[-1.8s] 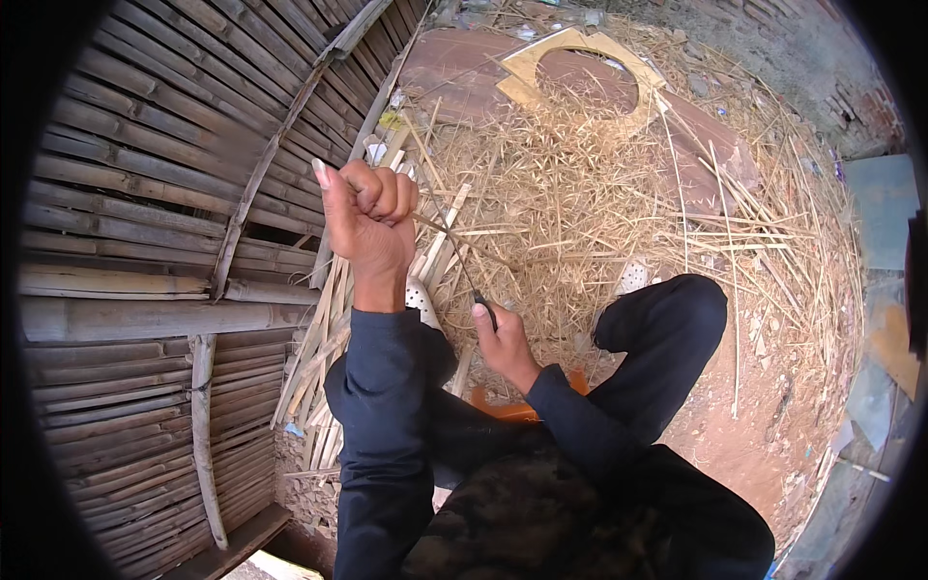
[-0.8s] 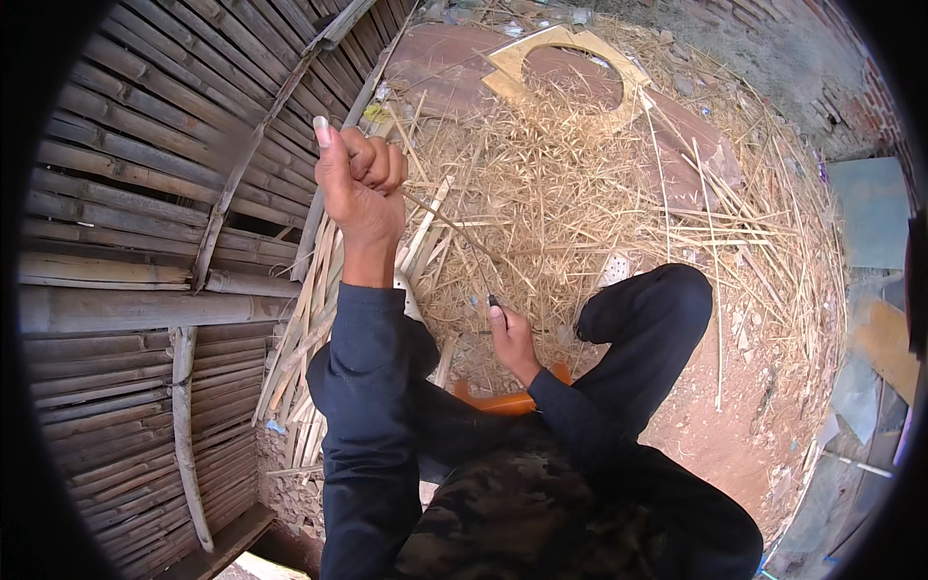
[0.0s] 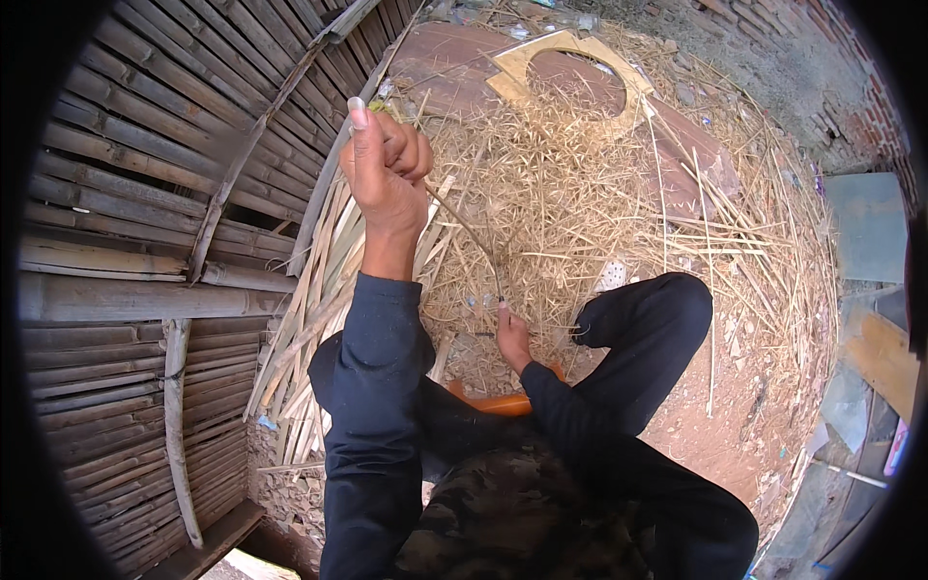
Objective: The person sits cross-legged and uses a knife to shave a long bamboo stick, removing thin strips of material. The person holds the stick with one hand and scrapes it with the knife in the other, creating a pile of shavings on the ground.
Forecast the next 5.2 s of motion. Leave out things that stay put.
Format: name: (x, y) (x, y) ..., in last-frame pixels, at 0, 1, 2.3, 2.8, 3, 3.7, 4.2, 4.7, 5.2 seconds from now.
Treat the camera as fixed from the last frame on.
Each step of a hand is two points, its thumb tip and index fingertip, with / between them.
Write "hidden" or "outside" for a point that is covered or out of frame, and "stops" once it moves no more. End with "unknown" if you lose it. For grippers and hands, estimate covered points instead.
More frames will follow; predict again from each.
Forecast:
long bamboo stick: (442, 204) (390, 242) (406, 232) (445, 215) (455, 212) (454, 196) (443, 196) (437, 188) (453, 197)
long black knife: (496, 273) (505, 302) (528, 261) (533, 256) (517, 255) (476, 250) (475, 250) (485, 258) (459, 234)
left hand: (347, 115)/(382, 167) (218, 164)/(287, 225) (149, 260)/(278, 249) (205, 217)/(334, 213) (270, 173)/(364, 195) (304, 112)/(363, 160) (305, 123)/(361, 167) (303, 128)/(362, 133) (314, 134)/(372, 161)
right hand: (501, 310)/(498, 327) (525, 323)/(510, 351) (532, 329)/(528, 342) (539, 323)/(534, 340) (528, 326)/(526, 345) (468, 301)/(468, 318) (472, 316)/(468, 330) (480, 308)/(474, 325) (472, 308)/(468, 328)

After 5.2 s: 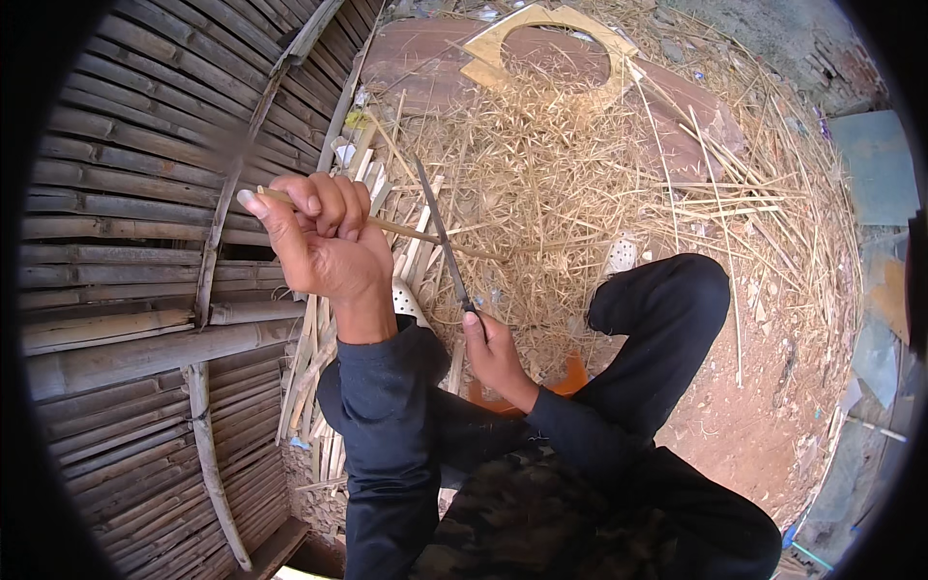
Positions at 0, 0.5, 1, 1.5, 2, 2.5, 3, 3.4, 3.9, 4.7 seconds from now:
long black knife: (445, 244) (479, 260) (435, 232) (456, 265) (457, 239) (437, 265) (458, 254) (461, 254) (474, 257) (493, 280)
left hand: (243, 203)/(309, 210) (237, 211)/(300, 208) (243, 199)/(310, 206) (240, 199)/(305, 225) (247, 197)/(312, 218) (249, 200)/(312, 221) (249, 207)/(302, 228) (239, 200)/(295, 222) (267, 178)/(319, 209) (290, 165)/(345, 194)
right hand: (468, 318)/(469, 337) (480, 299)/(476, 316) (455, 303)/(455, 323) (460, 296)/(463, 317) (469, 293)/(474, 317) (449, 303)/(451, 319) (472, 298)/(480, 312) (477, 308)/(480, 318) (489, 312)/(489, 326) (500, 310)/(507, 324)

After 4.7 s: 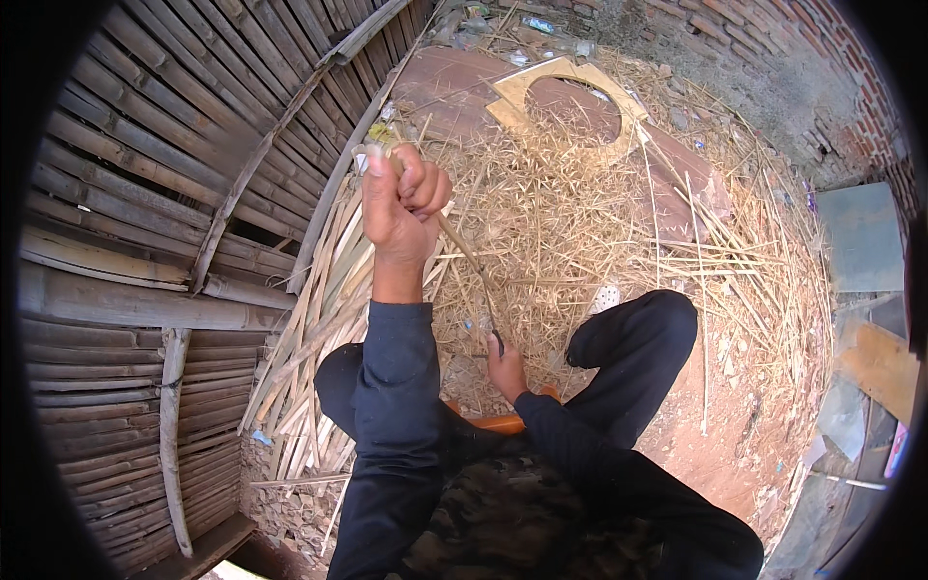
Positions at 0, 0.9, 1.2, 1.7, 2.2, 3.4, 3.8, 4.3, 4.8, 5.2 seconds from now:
long bamboo stick: (452, 235) (453, 231) (450, 228) (469, 230) (476, 239) (459, 249) (460, 253) (449, 240) (417, 236) (449, 241)
long black knife: (489, 304) (510, 279) (484, 304) (492, 304) (500, 308) (495, 320) (501, 299) (504, 313) (544, 301) (587, 224)
left hand: (371, 149)/(405, 189) (378, 147)/(415, 189) (361, 138)/(403, 179) (427, 121)/(439, 171) (447, 100)/(456, 155) (420, 123)/(430, 172) (416, 114)/(429, 163) (267, 58)/(361, 179) (272, 97)/(328, 180) (408, 109)/(408, 168)
right hand: (493, 332)/(495, 347) (485, 325)/(477, 328) (484, 330)/(481, 345) (492, 334)/(489, 354) (504, 335)/(500, 354) (503, 343)/(494, 369) (503, 327)/(500, 340) (515, 335)/(508, 361) (545, 361)/(532, 386) (567, 309)/(547, 331)

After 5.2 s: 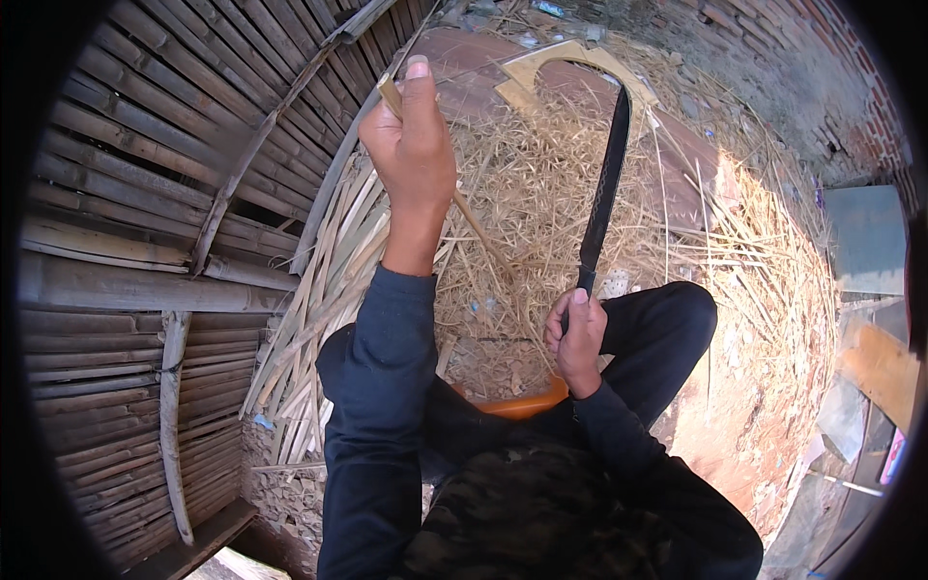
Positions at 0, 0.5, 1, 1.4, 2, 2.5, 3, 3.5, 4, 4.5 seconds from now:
long bamboo stick: (464, 209) (442, 202) (447, 225) (432, 207) (411, 213) (440, 208) (450, 215) (454, 202) (445, 205) (450, 209)
long black knife: (603, 200) (515, 300) (526, 283) (506, 278) (473, 290) (475, 254) (494, 283) (485, 266) (468, 281) (489, 288)
left hand: (424, 69)/(422, 131) (358, 12)/(382, 105) (353, 78)/(395, 146) (298, 109)/(360, 148) (282, 153)/(341, 173) (307, 122)/(346, 138) (317, 131)/(369, 159) (330, 137)/(393, 181) (309, 124)/(365, 162) (312, 123)/(369, 165)
right hand: (582, 288)/(560, 310) (515, 330)/(513, 353) (530, 321)/(520, 345) (500, 294)/(494, 308) (475, 310)/(470, 334) (484, 304)/(474, 332) (495, 320)/(485, 343) (481, 290)/(469, 322) (463, 300)/(458, 322) (488, 309)/(485, 330)

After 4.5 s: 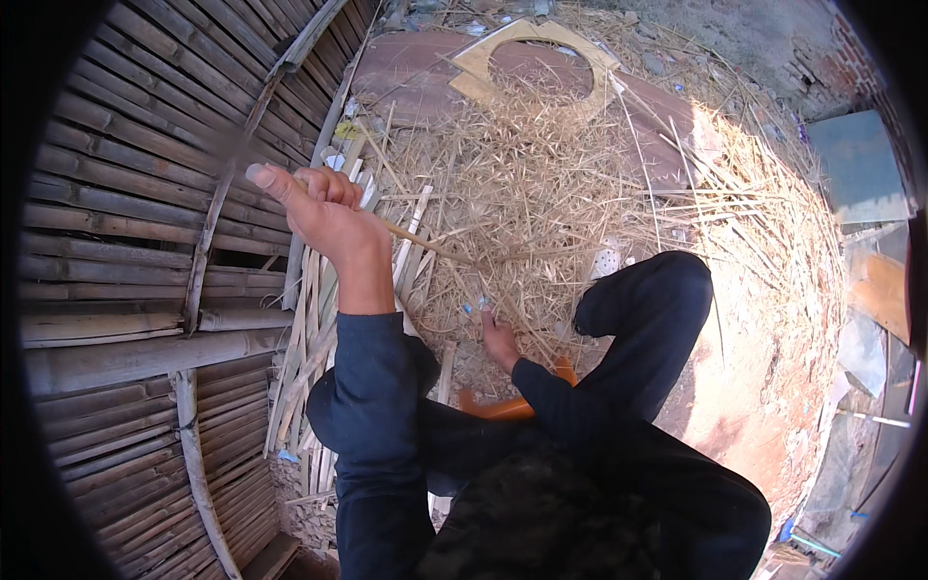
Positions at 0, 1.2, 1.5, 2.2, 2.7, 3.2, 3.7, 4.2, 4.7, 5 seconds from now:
long bamboo stick: (403, 233) (398, 216) (390, 227) (381, 263) (383, 264) (388, 262) (412, 252) (388, 230) (310, 316) (357, 345)
long black knife: (481, 287) (460, 275) (483, 295) (714, 251) (617, 351) (612, 354) (605, 360) (605, 360) hidden hidden
red utility knife: hidden hidden hidden hidden hidden hidden (593, 403) (643, 373) (616, 250) (507, 268)
left hand: (246, 182)/(315, 206) (286, 163)/(349, 202) (278, 177)/(345, 213) (124, 315)/(183, 314) (142, 313)/(198, 312) (139, 314)/(196, 310) (146, 265)/(206, 276) (160, 246)/(241, 237) (92, 457)/(136, 437) (123, 537)/(152, 530)
right hand: (482, 310)/(484, 331) (473, 307)/(469, 322) (494, 311)/(494, 338) (695, 325)/(666, 343) (599, 393)/(603, 404) (596, 395)/(599, 400) (587, 409)/(591, 424) (637, 366)/(633, 369) (595, 271)/(602, 233) (488, 254)/(492, 250)

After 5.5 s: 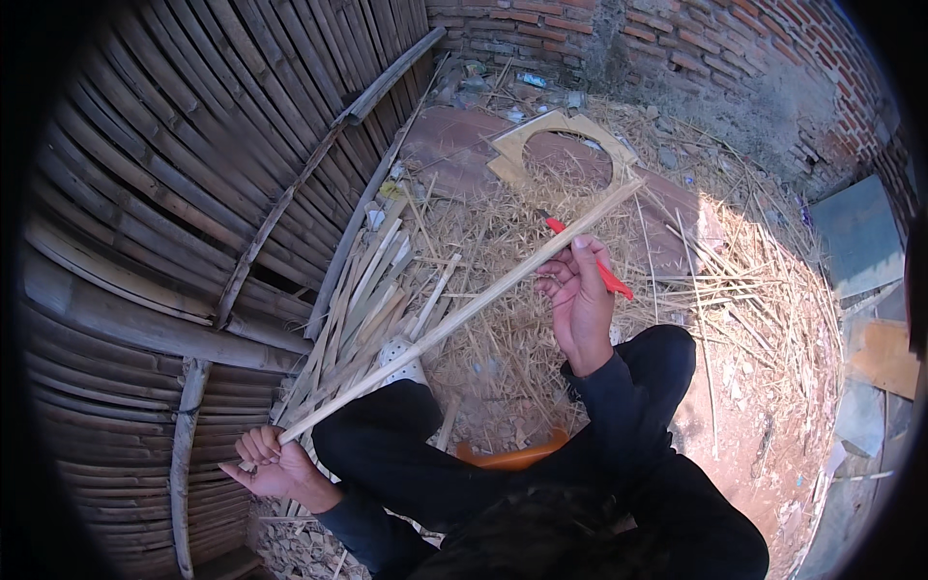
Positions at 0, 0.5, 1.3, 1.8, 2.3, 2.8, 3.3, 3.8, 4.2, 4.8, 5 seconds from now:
long bamboo stick: (450, 323) (509, 296) (526, 255) (489, 278) (492, 263) (466, 248) (457, 236) (473, 234) (484, 254) (471, 260) (470, 262)
red utility knife: (592, 261) (612, 168) (598, 165) (524, 181) (530, 161) (544, 176) (529, 204) (512, 212) (513, 220) (499, 245) (503, 235)
left hand: (219, 461)/(252, 465) (356, 478)/(343, 453) (539, 262)/(547, 251) (507, 260)/(515, 245) (494, 270)/(504, 266) (474, 266)/(475, 246) (466, 257)/(456, 233) (474, 258)/(466, 233) (488, 264)/(496, 260) (478, 272)/(483, 251) (475, 277)/(482, 259)
right hand: (587, 243)/(571, 245) (589, 152)/(589, 154) (609, 150)/(589, 152) (528, 180)/(525, 175) (516, 166)/(521, 157) (543, 176)/(533, 167) (527, 216)/(523, 195) (515, 225)/(519, 207) (513, 234)/(516, 219) (483, 257)/(517, 247) (483, 248)/(517, 237)

